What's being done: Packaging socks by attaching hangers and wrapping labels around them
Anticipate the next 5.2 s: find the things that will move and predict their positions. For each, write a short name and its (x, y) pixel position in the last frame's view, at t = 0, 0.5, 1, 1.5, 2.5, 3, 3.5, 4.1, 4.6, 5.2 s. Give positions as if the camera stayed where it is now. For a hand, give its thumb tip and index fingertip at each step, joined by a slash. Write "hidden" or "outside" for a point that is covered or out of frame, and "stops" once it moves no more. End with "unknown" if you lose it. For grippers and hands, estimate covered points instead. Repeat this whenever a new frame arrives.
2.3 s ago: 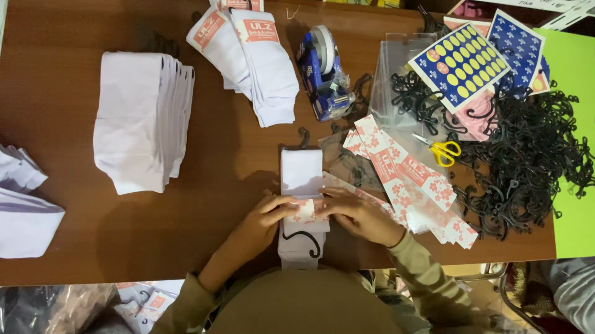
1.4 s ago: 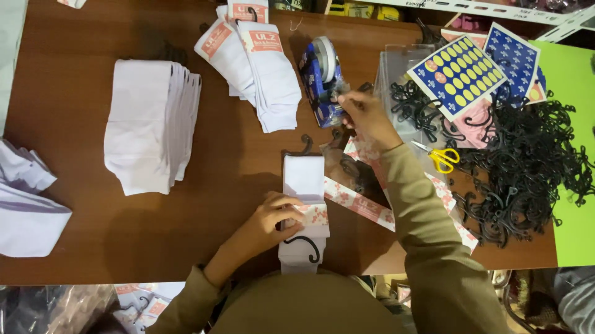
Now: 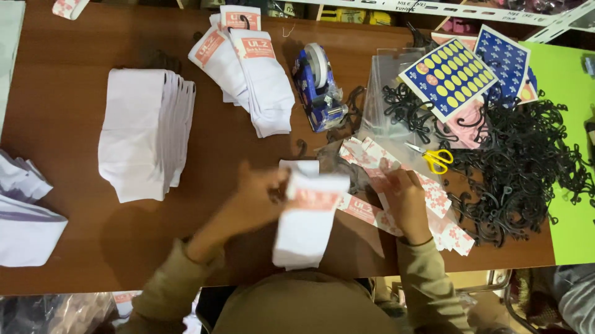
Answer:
white sock pair with hanger: (307, 221) (226, 104) stops
white sock pair with hanger: (299, 169) (299, 169) (299, 169) (299, 214) (299, 235) (299, 235) (301, 234) (264, 109) (257, 74) (257, 74)
stack of white socks with hangers: (145, 133) (145, 133) (145, 133) (145, 133) (145, 133) (145, 133) (145, 133) (145, 133) (149, 141) (247, 229)
pink floral ULZ label: (314, 199) (211, 73) stops
pink floral ULZ label: (390, 172) (314, 214) (299, 178) (301, 180) (303, 209) (303, 210) (305, 209) (260, 77) (239, 32) (239, 32)
left hand: (300, 195)/(291, 186) (291, 200)/(291, 179) (273, 181)/(274, 179) (284, 184)/(281, 162) (301, 223)/(296, 213) (300, 222)/(293, 218) (301, 221)/(292, 218) (123, 143)/(88, 116) (150, 144)/(139, 116) (254, 239)/(225, 206)
right hand: (384, 186)/(389, 179) (326, 230)/(323, 213) (324, 185)/(319, 175) (316, 188)/(320, 167) (332, 103)/(330, 102) (339, 122)/(340, 124) (311, 207)/(324, 206) (283, 90)/(277, 68) (377, 167)/(378, 146) (398, 178)/(399, 168)

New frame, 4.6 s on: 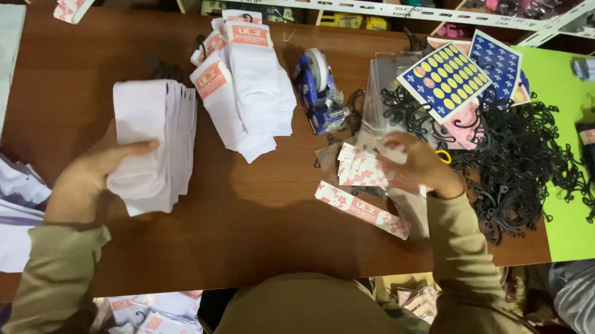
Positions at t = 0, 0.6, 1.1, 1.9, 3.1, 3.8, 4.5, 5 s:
stack of white socks with hangers: (153, 144) (252, 230) (302, 218) (293, 215) stops
white sock pair with hanger: hidden hidden hidden (303, 216) (313, 243) (315, 243) (308, 208) (251, 57)
pink floral ULZ label: hidden (396, 181) (399, 177) (292, 190) (312, 227) (316, 229) (308, 205) (249, 48)
left hand: (155, 148)/(143, 119) (260, 241)/(229, 209) (319, 232)/(257, 183) (256, 202)/(263, 197) (299, 247)/(300, 242) (312, 242)/(301, 246) (301, 218)/(296, 199) (251, 76)/(209, 35)
right hand: (379, 167)/(379, 147) (399, 178)/(399, 168) (411, 173)/(413, 169) (321, 186)/(313, 179) (357, 116)/(348, 118) (344, 146)/(335, 149) (391, 189)/(402, 167) (397, 183)/(397, 169)

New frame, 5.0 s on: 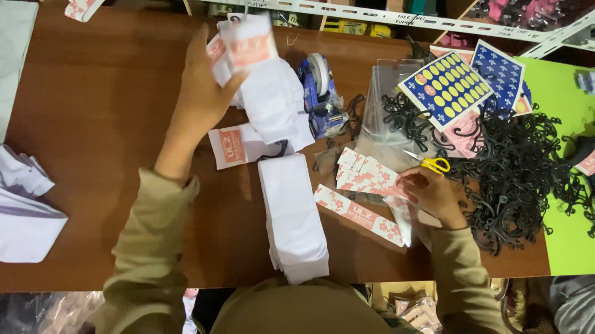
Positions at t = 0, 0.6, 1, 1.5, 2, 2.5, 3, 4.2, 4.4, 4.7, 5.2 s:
white sock pair with hanger: (251, 144) (228, 138) (208, 101) (229, 59) (170, 72) stops
white sock pair with hanger: (253, 60) (256, 93) stops
white sock pair with hanger: hidden hidden hidden hidden (281, 213) (281, 213) (288, 213) (294, 237) stops
pink floral ULZ label: (232, 146) (204, 138) (197, 89) (221, 22) (174, 37) stops
pink floral ULZ label: (395, 186) (398, 185) (396, 183) (395, 171) (287, 221) (259, 186) (279, 180) (292, 218) stops
left hand: (250, 78)/(211, 38) (197, 161)/(205, 121) (182, 78)/(208, 63) (195, 5)/outside (263, 223)/(258, 216) (240, 211)/(238, 211) (259, 187)/(258, 185) (295, 238)/(284, 230) (291, 233)/(283, 233) stops
right hand: (395, 190)/(396, 176) (407, 191)/(409, 181) (392, 179)/(402, 180) (390, 173)/(389, 164) (303, 235)/(298, 213) (293, 180)/(282, 170) (311, 186)/(304, 179) (336, 114)/(330, 111) (335, 116)/(331, 118) (338, 134)/(335, 133) (318, 217)/(323, 198)

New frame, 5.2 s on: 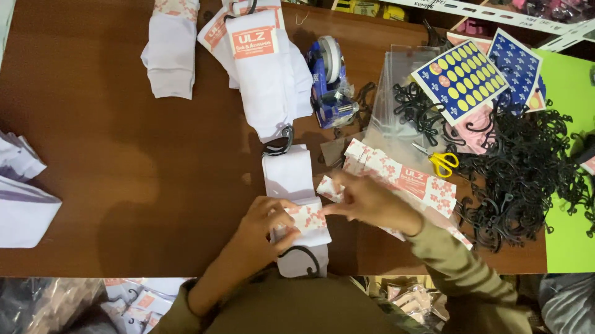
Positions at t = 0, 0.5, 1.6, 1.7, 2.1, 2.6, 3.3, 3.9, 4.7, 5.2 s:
white sock pair with hanger: (303, 235) (319, 213) (273, 107) stops
white sock pair with hanger: hidden hidden (296, 209) (296, 209) (294, 206) (297, 207) (302, 227) (302, 232) (305, 231) (296, 230)
pink floral ULZ label: (305, 218) (325, 187) (276, 73) stops
pink floral ULZ label: hidden (397, 178) (291, 169) (290, 177) (290, 179) (295, 186) (299, 211) (304, 215) (305, 214) (291, 206)
left hand: (297, 231)/(288, 228) (315, 183)/(311, 167) (242, 179)/(239, 172) (248, 184)/(251, 182) (271, 181)/(262, 168) (275, 191)/(266, 182) (279, 226)/(289, 217) (298, 228)/(292, 225) (300, 227)/(292, 227) (267, 167)/(265, 169)
right hand: (326, 212)/(331, 192) (406, 179)/(401, 167) (330, 169)/(329, 150) (324, 173)/(318, 163) (306, 180)/(309, 158) (316, 187)/(320, 173) (321, 221)/(312, 215) (351, 102)/(343, 100) (315, 208)/(309, 192) (319, 211)/(305, 201)

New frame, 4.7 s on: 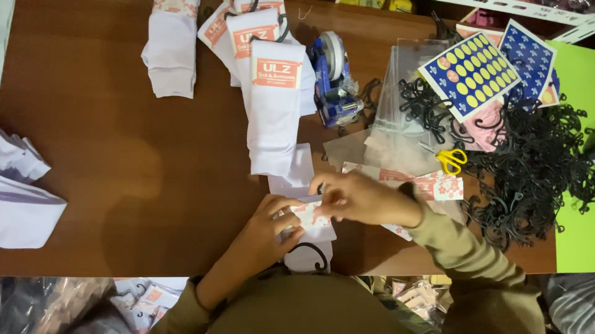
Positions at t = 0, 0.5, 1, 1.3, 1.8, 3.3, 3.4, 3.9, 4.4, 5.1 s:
white sock pair with hanger: (171, 48) (171, 48) (171, 48) (171, 48) (167, 34) (362, 49) stops
stack of white socks with hangers: (294, 184) (294, 184) (294, 184) (294, 184) (294, 184) (294, 184) (294, 184) (297, 193) (309, 190) (303, 167)
white sock pair with hanger: (242, 56) (242, 56) (248, 50) (245, 48) (198, 45) hidden hidden hidden hidden hidden
white sock pair with hanger: (274, 107) (274, 107) (274, 107) (276, 108) (275, 59) (457, 99) stops
white sock pair with hanger: (308, 234) (299, 233) (311, 230) (325, 211) (239, 47) (412, 80) (404, 83) stops
pink floral ULZ label: (253, 39) (253, 39) (255, 27) (242, 17) outside hidden hidden hidden hidden hidden
pink floral ULZ label: (276, 73) (276, 73) (276, 73) (284, 71) (268, 9) (473, 62) stops
pink floral ULZ label: (309, 216) (294, 208) (269, 125) (255, 77) outside (426, 39) (408, 46) stops
pink floral ULZ label: hidden hidden hidden hidden hidden (432, 187) (432, 187) (415, 191) (402, 197) (306, 169)
left hand: (303, 230)/(295, 230) (269, 169)/(267, 172) (278, 90)/(237, 59) (279, 83)/(245, 53) (202, 40)/(143, 17) (433, 77)/(397, 47) (417, 89)/(399, 47) (336, 260)/(343, 231) (345, 257)/(351, 235) (268, 170)/(270, 166)
right hand: (318, 212)/(313, 195) (322, 215)/(308, 204) (338, 221)/(341, 217) (338, 190)/(338, 187) (253, 30)/outside (456, 112)/(497, 88) (437, 152)/(466, 120) (408, 183)/(414, 180) (413, 193)/(417, 188) (336, 168)/(328, 159)

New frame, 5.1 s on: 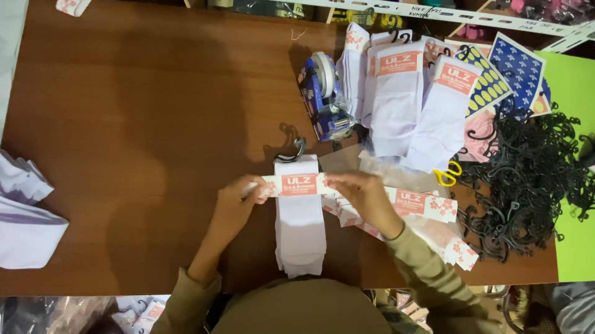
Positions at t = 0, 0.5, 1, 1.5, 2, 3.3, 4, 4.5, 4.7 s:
stack of white socks with hangers: (299, 218) (299, 218) (299, 218) (299, 218) (299, 218) (299, 204) (299, 218) stops
white sock pair with hanger: (299, 215) (299, 212) (301, 236) (302, 237) (304, 239) (442, 116) stops
pink floral ULZ label: (299, 185) (298, 185) (303, 217) (306, 219) (309, 219) (481, 83) stops
pink floral ULZ label: hidden hidden hidden hidden hidden (391, 203) (306, 199) (297, 183) (296, 184)
left hand: (263, 186)/(264, 183) (283, 188)/(274, 165) (281, 222)/(298, 223) (305, 233)/(295, 227) (303, 229)/(293, 224) (332, 258)/(336, 231) (268, 200)/(264, 187) (280, 186)/(273, 182) (279, 188)/(269, 164)
right hand: (327, 184)/(319, 175) (314, 188)/(318, 162) (331, 214)/(320, 217) (343, 115)/(338, 118) (317, 192)/(309, 186) (402, 203)/(402, 192) (341, 208)/(337, 190) (313, 188)/(316, 178) (310, 187)/(314, 163)

